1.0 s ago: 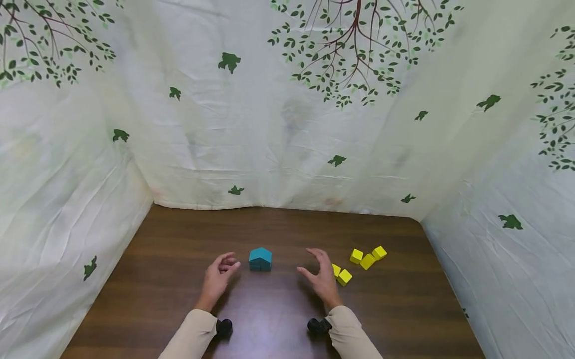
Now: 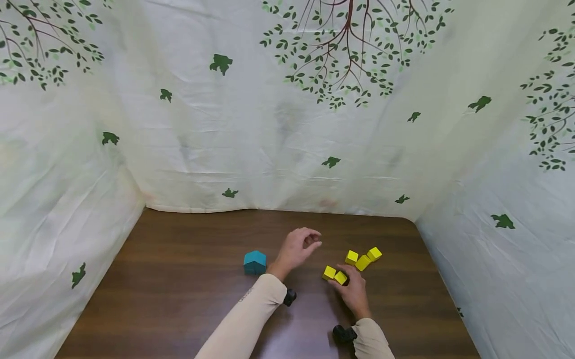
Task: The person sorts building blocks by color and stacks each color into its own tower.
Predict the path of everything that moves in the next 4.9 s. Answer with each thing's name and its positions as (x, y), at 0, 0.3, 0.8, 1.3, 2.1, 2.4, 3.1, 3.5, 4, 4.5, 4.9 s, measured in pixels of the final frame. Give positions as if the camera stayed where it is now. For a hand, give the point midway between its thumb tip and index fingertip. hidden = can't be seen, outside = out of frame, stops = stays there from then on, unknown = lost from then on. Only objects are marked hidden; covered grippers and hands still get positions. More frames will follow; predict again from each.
yellow cube: (330, 272) (330, 272) (330, 272) (324, 267) (294, 264) (290, 264) stops
left hand: (312, 240) (325, 255) (322, 273) (315, 267) (285, 263) (280, 263) stops
right hand: (325, 272) (322, 273) (323, 272) (317, 267) (288, 264) (283, 264) (281, 266) (281, 266) (283, 266) (306, 264) (327, 274)

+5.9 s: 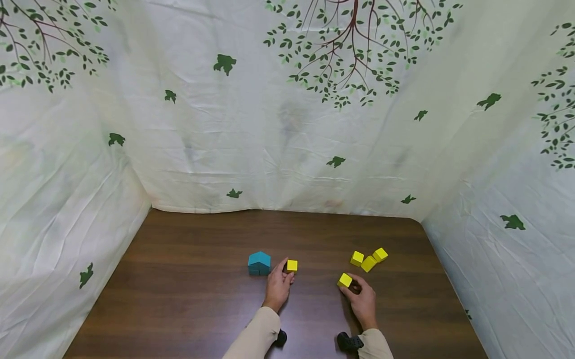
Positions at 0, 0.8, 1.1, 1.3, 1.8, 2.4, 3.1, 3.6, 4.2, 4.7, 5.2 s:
yellow cube: (345, 281) (324, 272) (312, 268) (306, 267) (302, 266) stops
right hand: (335, 281) (315, 271) (304, 267) (298, 266) (293, 266) (294, 266) (332, 262) (346, 258) (345, 260) (344, 263) (342, 263)

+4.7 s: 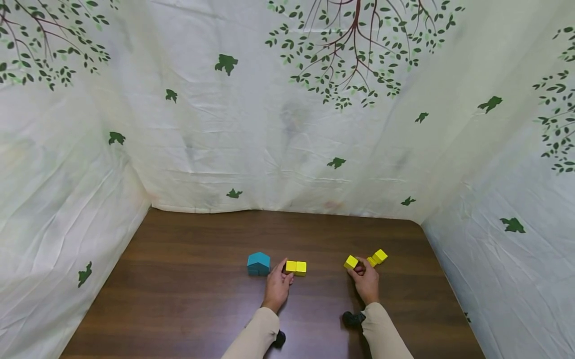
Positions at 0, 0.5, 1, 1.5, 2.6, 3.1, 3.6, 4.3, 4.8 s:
yellow cube: (350, 262) (348, 263) (338, 265) (326, 261) (299, 262) (293, 262) stops
right hand: (344, 264) (341, 265) (331, 265) (319, 261) (291, 262) (285, 263) (284, 263) (297, 264) (355, 260)

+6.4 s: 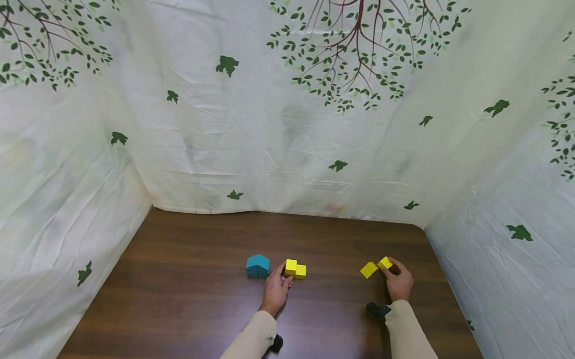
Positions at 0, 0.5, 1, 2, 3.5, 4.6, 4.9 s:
yellow cube: (385, 263) (386, 265) (389, 264) (347, 264) (304, 267) stops
right hand: (377, 262) (379, 265) (381, 265) (341, 263) (297, 266) (298, 266) (317, 275)

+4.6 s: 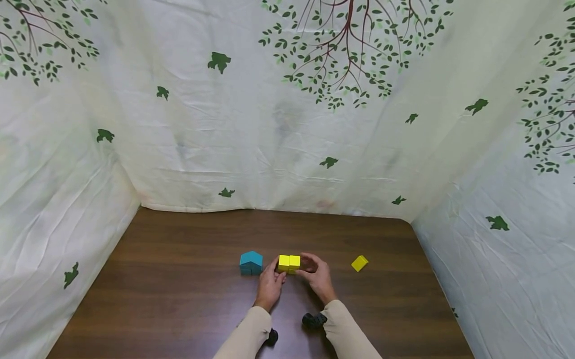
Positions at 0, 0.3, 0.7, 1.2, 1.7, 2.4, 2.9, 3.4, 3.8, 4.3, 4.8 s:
yellow triangular roof block: (359, 263) (359, 263) (359, 263) (359, 263) (356, 262) (353, 265) (334, 272) (323, 272) (311, 262) (295, 258) (288, 259)
right hand: (291, 262) (310, 270) (361, 274) (359, 262) (350, 263) (347, 266) (329, 273) (318, 272) (306, 262) (290, 258) (283, 259)

